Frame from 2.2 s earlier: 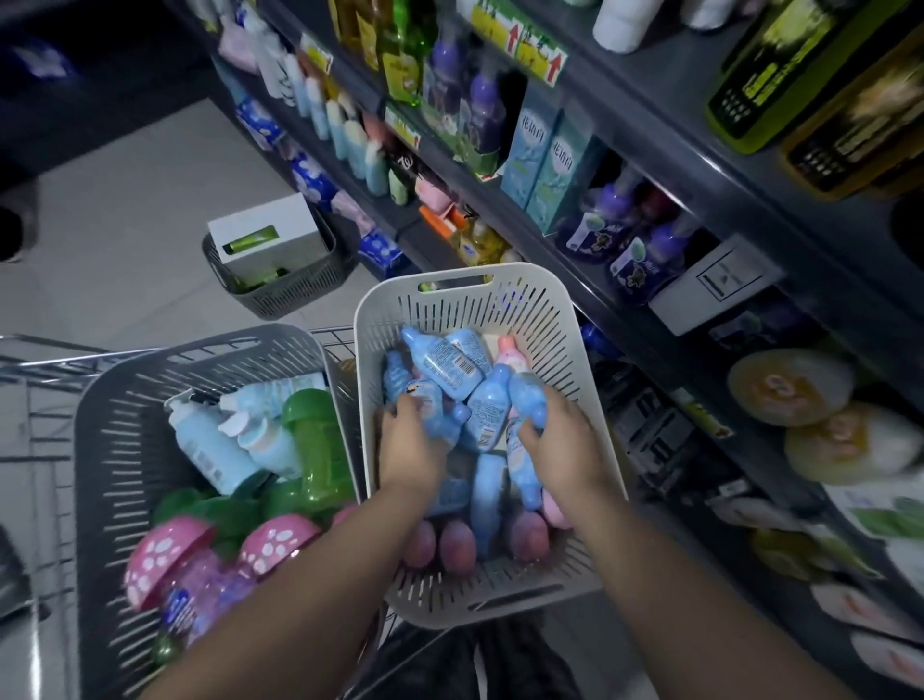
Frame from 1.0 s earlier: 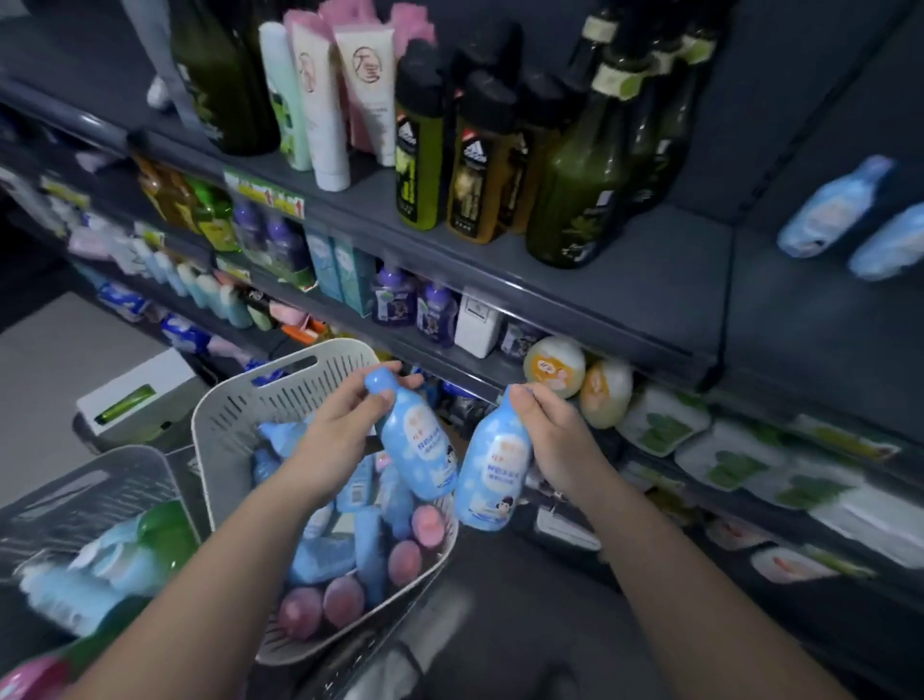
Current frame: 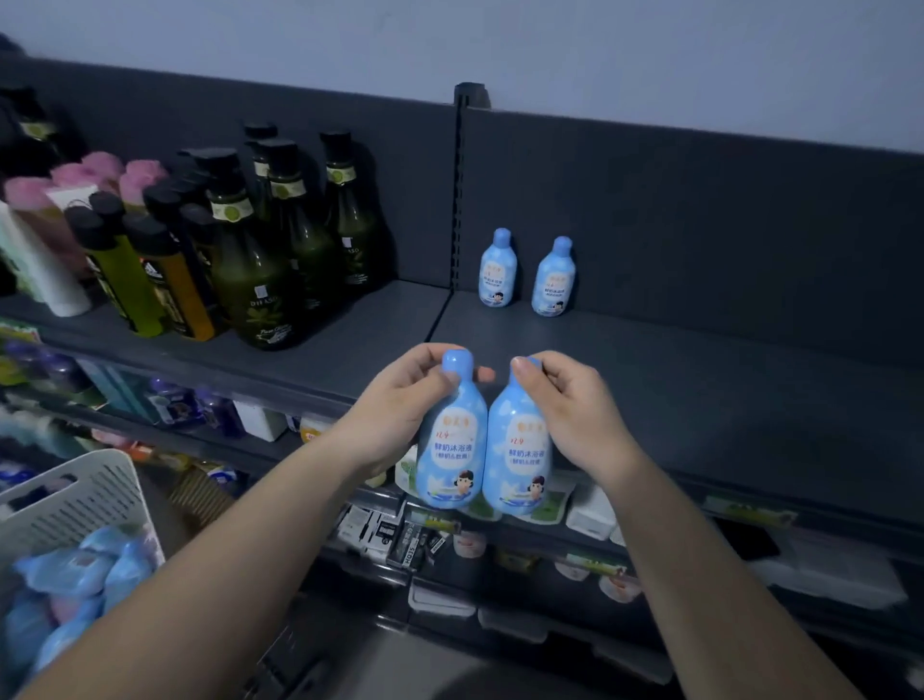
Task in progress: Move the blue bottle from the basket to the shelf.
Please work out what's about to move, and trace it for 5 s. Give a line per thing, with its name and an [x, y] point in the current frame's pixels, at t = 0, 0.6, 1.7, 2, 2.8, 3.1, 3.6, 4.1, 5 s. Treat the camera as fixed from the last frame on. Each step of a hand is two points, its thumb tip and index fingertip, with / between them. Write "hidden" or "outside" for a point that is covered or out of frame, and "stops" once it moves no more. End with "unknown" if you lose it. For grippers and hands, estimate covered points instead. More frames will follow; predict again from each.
blue baby wash bottle: [452, 437] [493, 355] [493, 291] stops
blue baby wash bottle: [518, 443] [538, 364] [547, 309] [550, 306] stops
left hand: [453, 373]/[468, 363] [503, 329]/[511, 310] [500, 275]/[498, 249] [501, 274]/[498, 249] [503, 277]/[494, 244] [503, 274]/[489, 246] [433, 305]/[427, 257] [218, 427]/[175, 371] [5, 613]/[5, 576]
right hand: [513, 360]/[515, 387] [540, 323]/[541, 320] [543, 276]/[552, 271] [544, 275]/[554, 268] [544, 273]/[559, 267] [544, 271]/[559, 268] [505, 286]/[510, 260] [286, 395]/[286, 328] [76, 547]/[68, 503]

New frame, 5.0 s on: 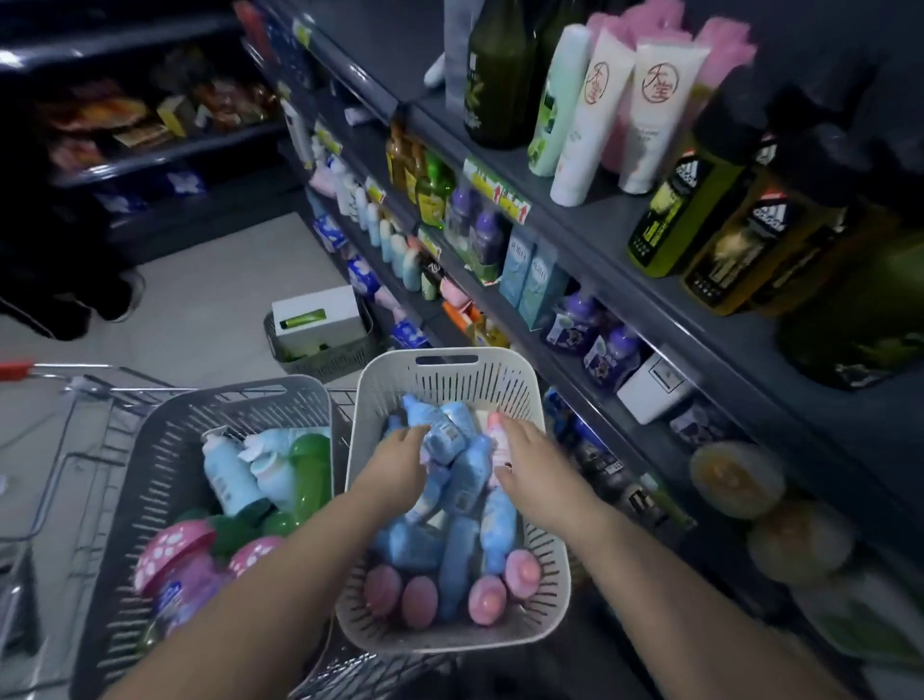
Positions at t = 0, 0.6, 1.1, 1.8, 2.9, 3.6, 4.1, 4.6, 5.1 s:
blue baby wash bottle: [429, 491] [437, 494] [424, 487] [448, 423] [764, 517] outside outside outside outside
blue baby wash bottle: [468, 476] [467, 473] [470, 473] [512, 431] [823, 540] outside outside outside outside
left hand: [419, 466]/[420, 427] [458, 494]/[436, 469] [429, 451]/[429, 439] [449, 359]/[467, 381] [838, 415]/[741, 408] outside outside outside outside
right hand: [501, 463]/[500, 409] [462, 448]/[475, 451] [476, 443]/[477, 429] [515, 358]/[499, 382] [896, 443]/[828, 444] outside outside outside outside

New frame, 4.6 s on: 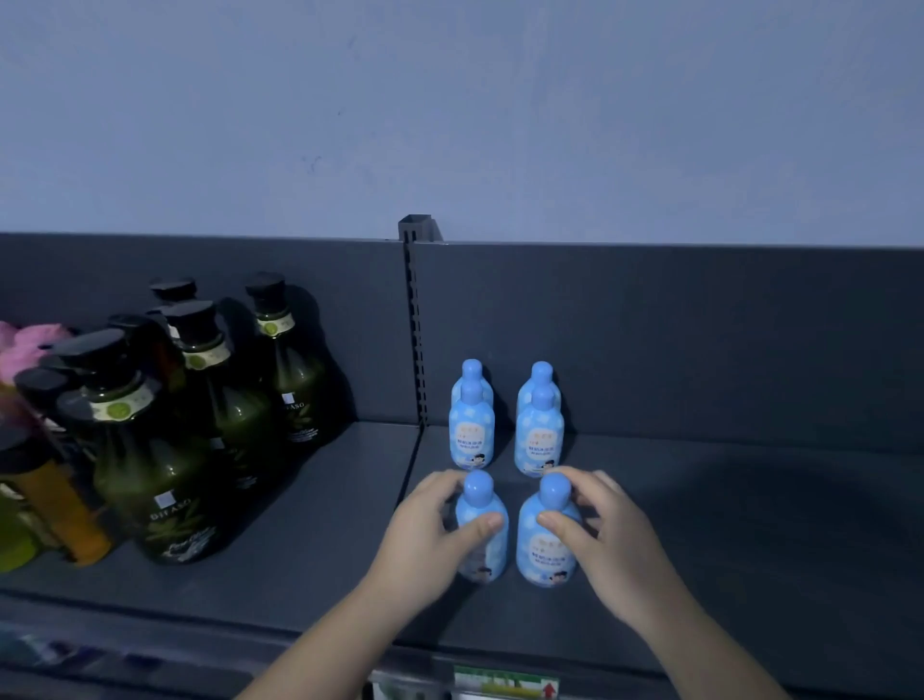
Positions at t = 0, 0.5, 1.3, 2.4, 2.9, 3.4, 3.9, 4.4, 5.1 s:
blue baby wash bottle: [479, 531] [469, 466] [473, 460] stops
blue baby wash bottle: [547, 535] [542, 479] [540, 468] [538, 466] [542, 457] stops
left hand: [498, 515]/[490, 487] [486, 453]/[464, 436] [493, 445]/[463, 438] [478, 441]/[435, 419] [349, 548]/[327, 460] outside outside outside outside
right hand: [542, 516]/[537, 482] [538, 459]/[540, 436] [536, 445]/[542, 426] [536, 423]/[558, 394] [432, 503]/[447, 429] outside/[146, 588] outside outside outside

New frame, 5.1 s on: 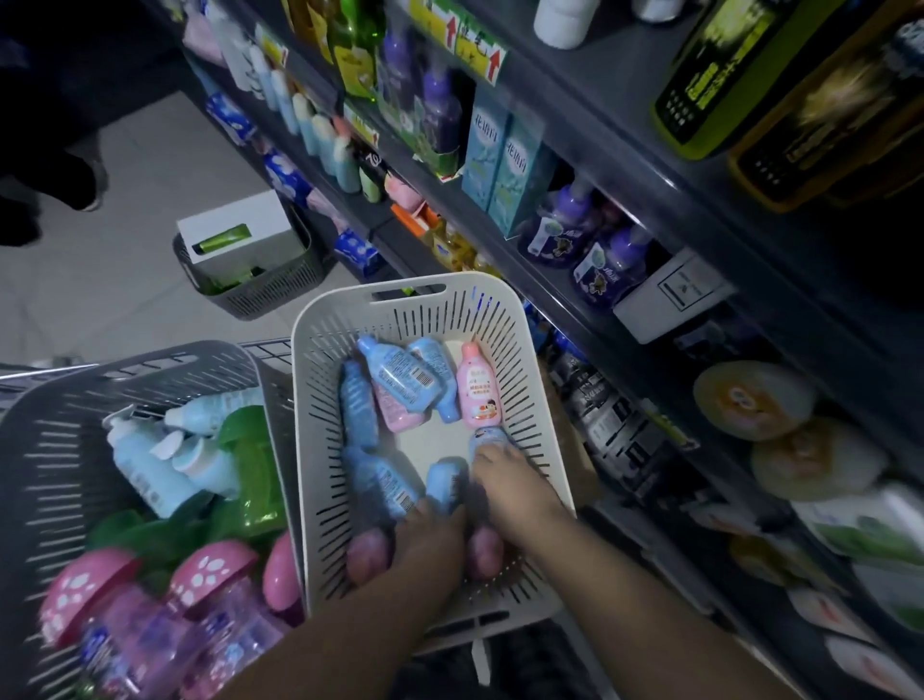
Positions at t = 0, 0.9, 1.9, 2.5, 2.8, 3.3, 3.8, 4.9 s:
blue baby wash bottle: [446, 486] [454, 432] [545, 462] outside outside outside outside outside
blue baby wash bottle: [488, 450] [480, 446] [605, 499] outside outside outside outside outside
left hand: [462, 533]/[463, 501] [447, 435]/[435, 420] [590, 388]/[572, 405] outside outside outside outside outside
right hand: [486, 474]/[475, 461] [499, 445]/[489, 434] [606, 412]/[619, 414] outside outside outside outside outside

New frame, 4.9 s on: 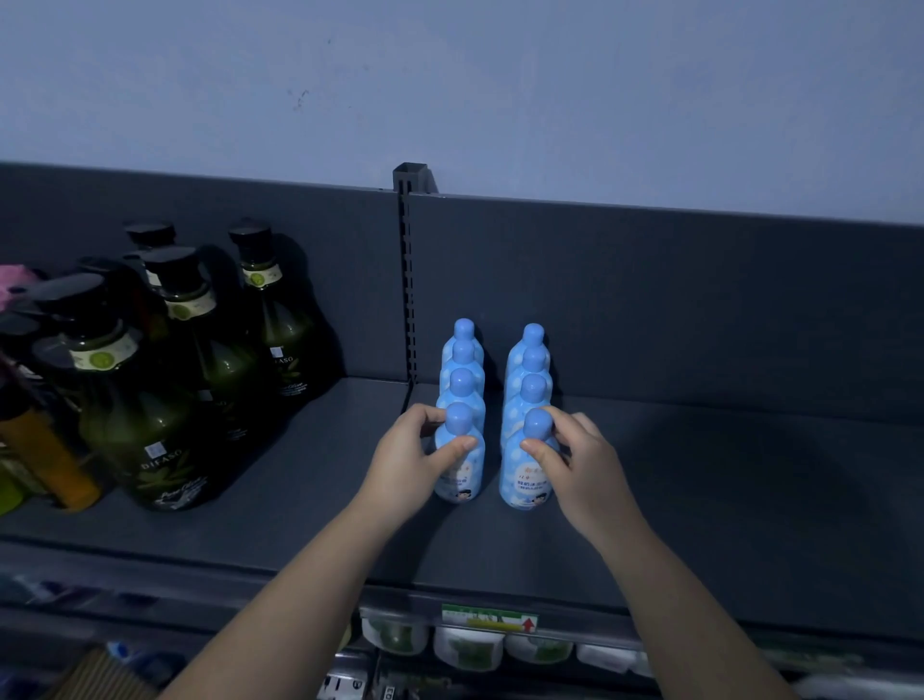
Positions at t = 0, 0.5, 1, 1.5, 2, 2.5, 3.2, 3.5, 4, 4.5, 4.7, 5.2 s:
left hand: [471, 438]/[455, 426] [471, 442]/[455, 433] [439, 466]/[399, 422] [196, 620]/[146, 545] outside outside outside outside outside outside outside outside
right hand: [527, 442]/[526, 424] [525, 443]/[526, 423] [515, 434]/[536, 393] [259, 548]/[260, 443] outside outside outside outside outside outside outside outside

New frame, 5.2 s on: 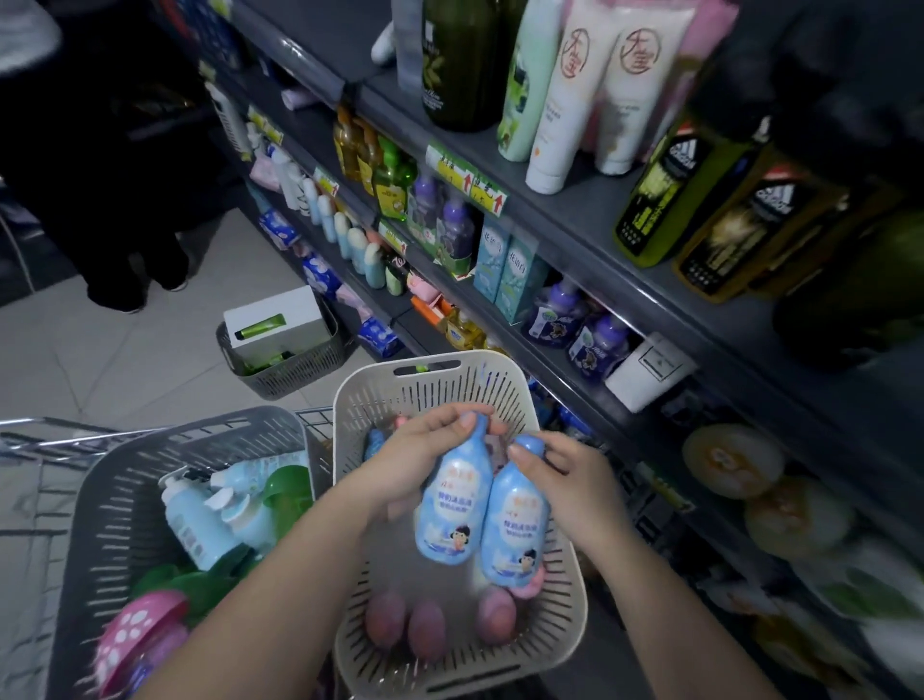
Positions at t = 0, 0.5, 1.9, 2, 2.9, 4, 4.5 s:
blue baby wash bottle: [455, 497] [581, 503] outside outside outside outside outside
blue baby wash bottle: [515, 518] [651, 529] outside outside outside outside outside
left hand: [480, 419]/[496, 416] [621, 412]/[641, 413] outside outside outside outside outside
right hand: [510, 450]/[510, 450] [672, 448]/[667, 457] outside outside outside outside outside

